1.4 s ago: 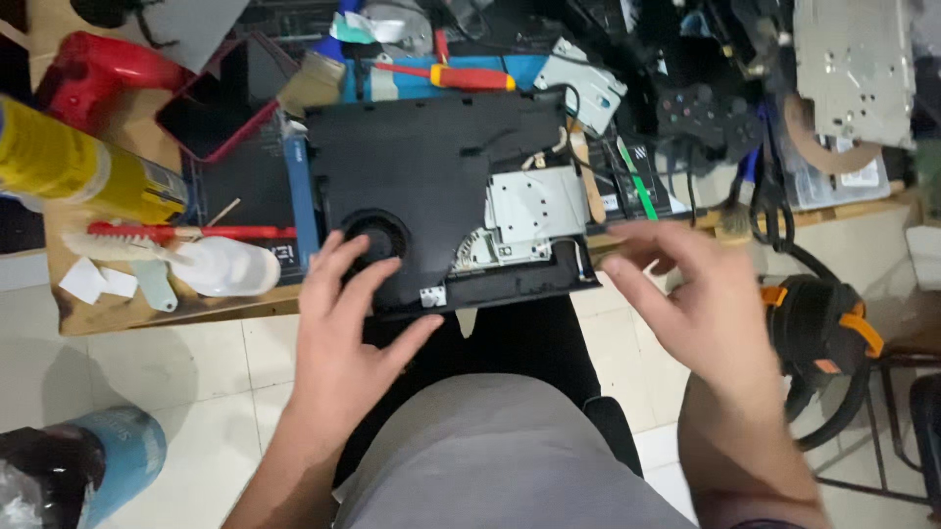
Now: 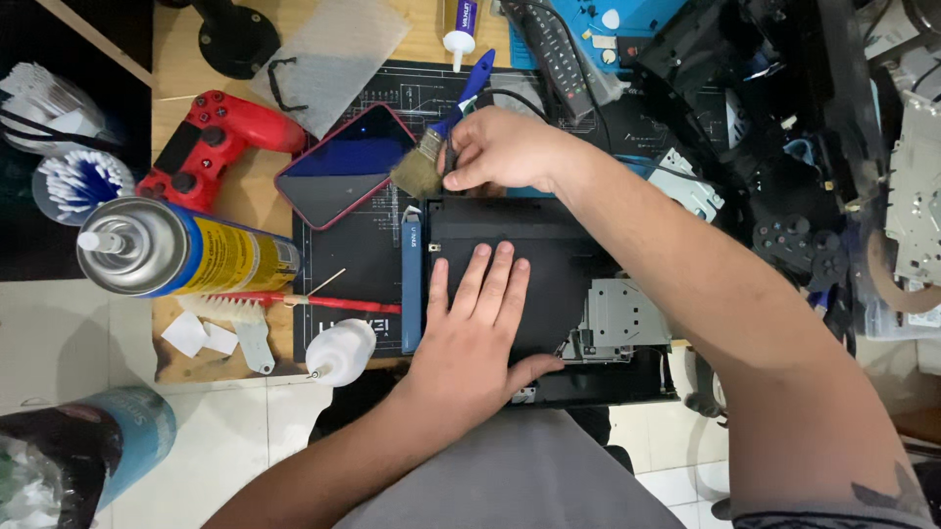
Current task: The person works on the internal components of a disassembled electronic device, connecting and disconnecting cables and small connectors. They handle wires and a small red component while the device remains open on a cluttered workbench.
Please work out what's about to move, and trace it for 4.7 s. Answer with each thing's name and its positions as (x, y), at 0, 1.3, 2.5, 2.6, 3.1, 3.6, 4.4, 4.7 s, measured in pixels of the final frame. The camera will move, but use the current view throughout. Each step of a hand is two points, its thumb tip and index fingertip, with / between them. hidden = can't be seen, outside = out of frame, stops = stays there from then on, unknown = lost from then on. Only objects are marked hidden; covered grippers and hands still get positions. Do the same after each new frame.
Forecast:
HDMI cable with red plug: hidden hidden (553, 117) (556, 134) (515, 179) (507, 180) (520, 182) (515, 181)
black power cable: (448, 159) (458, 174) (467, 177) stops
right hand: (446, 184)/(445, 180) (457, 181)/(496, 195) (554, 132)/(556, 109) (548, 144)/(544, 108) (515, 192)/(511, 163) (509, 181)/(509, 168) (523, 170)/(525, 159) (518, 170)/(520, 152)

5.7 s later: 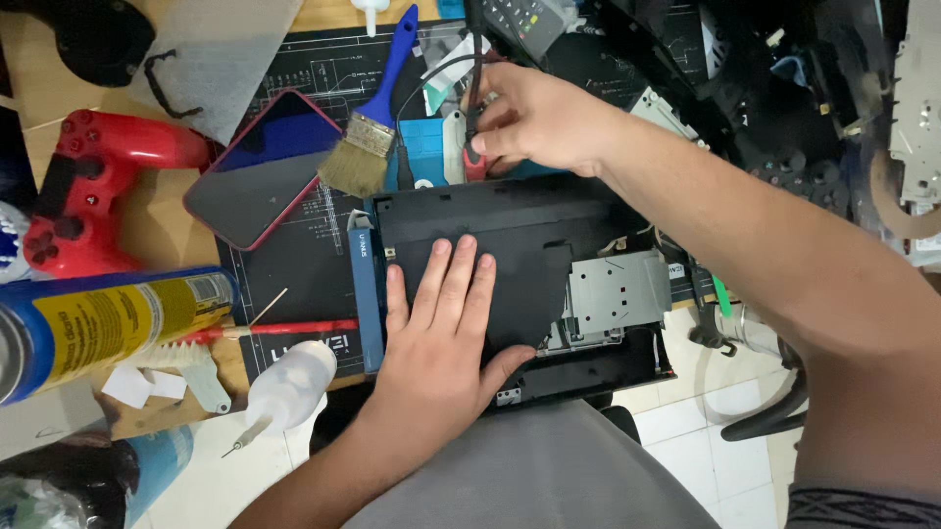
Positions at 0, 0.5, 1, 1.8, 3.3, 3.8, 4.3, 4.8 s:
open black game console: (518, 289) (518, 289) (518, 289) (518, 289) (518, 289) (518, 289) (523, 265) (556, 279)
HDMI cable with red plug: (473, 157) (467, 159) (486, 157) (453, 160) (465, 160) (476, 160) (505, 158) (552, 149)
left hand: (532, 348)/(489, 260) (536, 348)/(491, 258) (535, 347)/(491, 260) (535, 346)/(492, 258) (531, 350)/(494, 261) (535, 352)/(498, 272) (447, 286)/(363, 205) (479, 308)/(406, 221)
right hand: (473, 142)/(468, 114) (466, 144)/(460, 121) (486, 145)/(474, 116) (455, 140)/(445, 115) (462, 148)/(452, 129) (480, 141)/(460, 128) (505, 134)/(488, 121) (568, 120)/(532, 105)

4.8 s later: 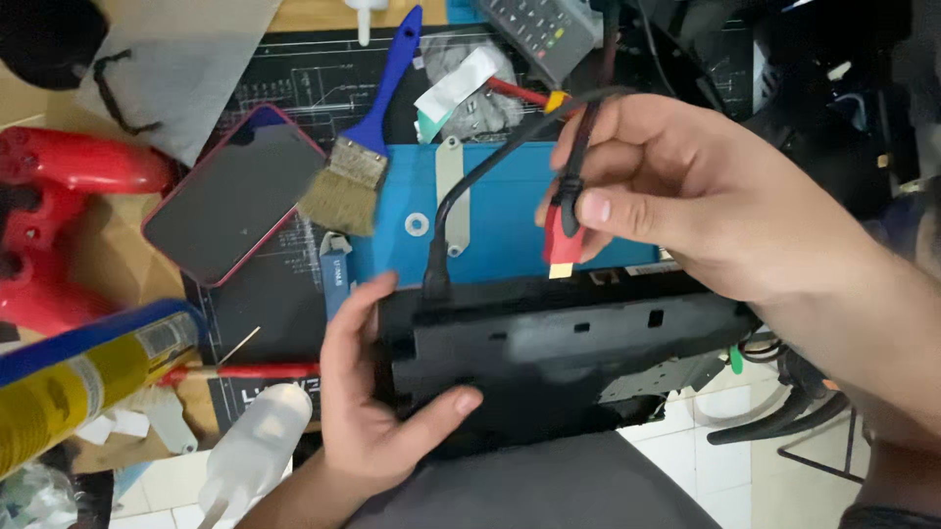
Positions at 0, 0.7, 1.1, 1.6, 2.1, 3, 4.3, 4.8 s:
open black game console: (556, 364) (555, 357) (549, 354) (528, 342) (542, 355) (523, 356) stops
HDMI cable with red plug: (563, 232) (573, 237) (555, 234) (511, 201) (511, 201) hidden hidden hidden
small circuit board with red light: hidden hidden hidden hidden (680, 429) (680, 429) (680, 432) (672, 410)
left hand: (465, 393)/(389, 280) (462, 382)/(384, 271) (455, 358)/(383, 254) (429, 306)/(367, 228) (460, 368)/(429, 288) outside (620, 459)/(680, 459) (623, 479)/(657, 468)
right hand: (587, 205)/(544, 169) (586, 225)/(569, 200) (568, 224)/(558, 207) (564, 269)/(548, 201) (589, 320)/(584, 243) (669, 438)/(692, 418) (679, 444)/(692, 431) (670, 423)/(681, 412)

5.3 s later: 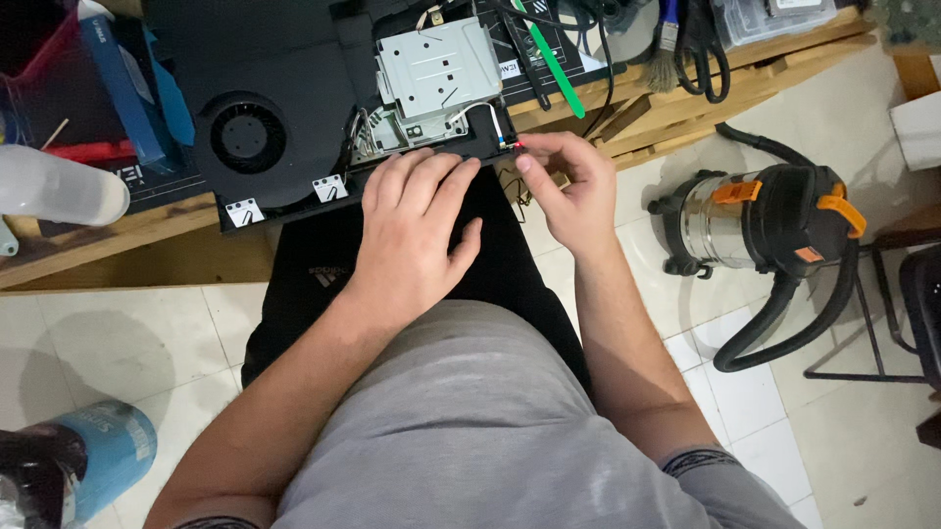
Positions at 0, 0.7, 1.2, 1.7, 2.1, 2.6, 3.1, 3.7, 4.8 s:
left hand: (474, 221)/(476, 162) (477, 203)/(480, 154) (477, 196)/(479, 151) (474, 190)/(479, 152) (474, 192)/(483, 153) (482, 172)/(495, 123) (497, 170)/(498, 136) (494, 165)/(492, 147) (487, 162)/(490, 156)
right hand: (518, 160)/(522, 142) (515, 156)/(521, 135) (515, 160)/(519, 140) (512, 160)/(516, 137) (515, 159)/(519, 141) (518, 162)/(520, 143) (521, 158)/(519, 139) (520, 155)/(521, 149) (523, 156)/(531, 158)

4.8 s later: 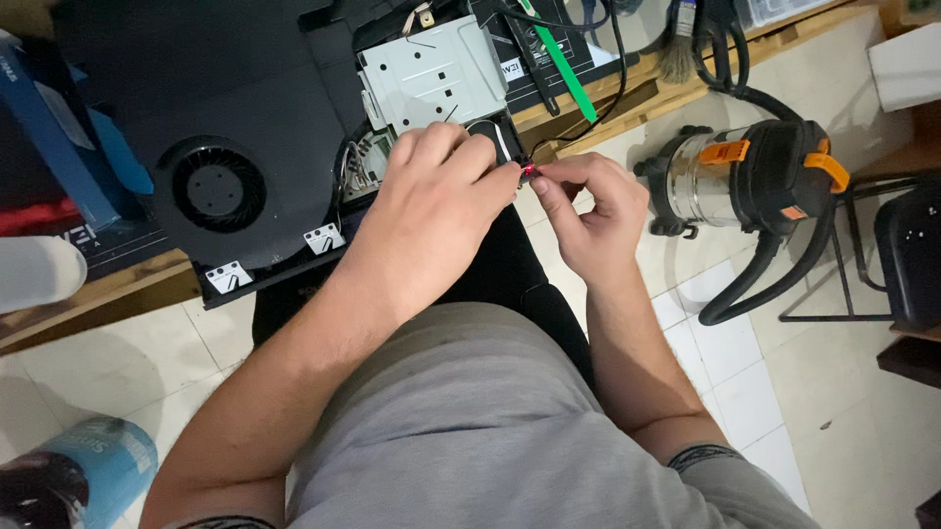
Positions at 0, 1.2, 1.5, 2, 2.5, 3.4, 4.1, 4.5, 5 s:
left hand: (499, 192)/(501, 185) (510, 189)/(508, 180) (508, 193)/(489, 178) (510, 199)/(485, 200) stops
right hand: (535, 177)/(544, 178) (536, 173)/(543, 180) (534, 174)/(541, 148) (529, 171)/(532, 161) (531, 173)/(530, 163) (534, 172)/(539, 175) stops

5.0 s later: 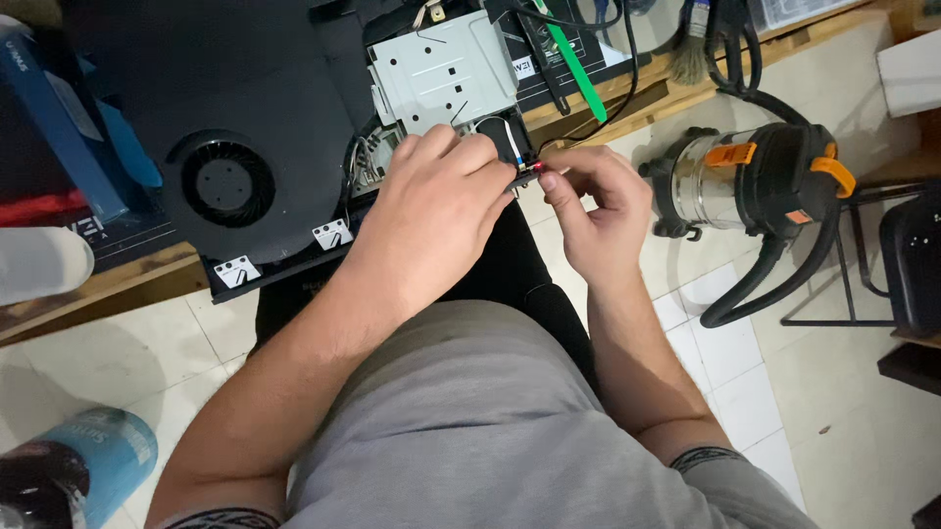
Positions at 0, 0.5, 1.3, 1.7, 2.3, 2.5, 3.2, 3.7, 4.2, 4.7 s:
left hand: (507, 192)/(492, 196) (513, 192)/(502, 176) (511, 195)/(504, 177) (514, 192)/(506, 172) (517, 169)/(503, 176) (523, 160)/(510, 162) (519, 157)/(513, 167) (513, 175)/(514, 172) (521, 188)/(521, 172) (520, 179)/(517, 175)

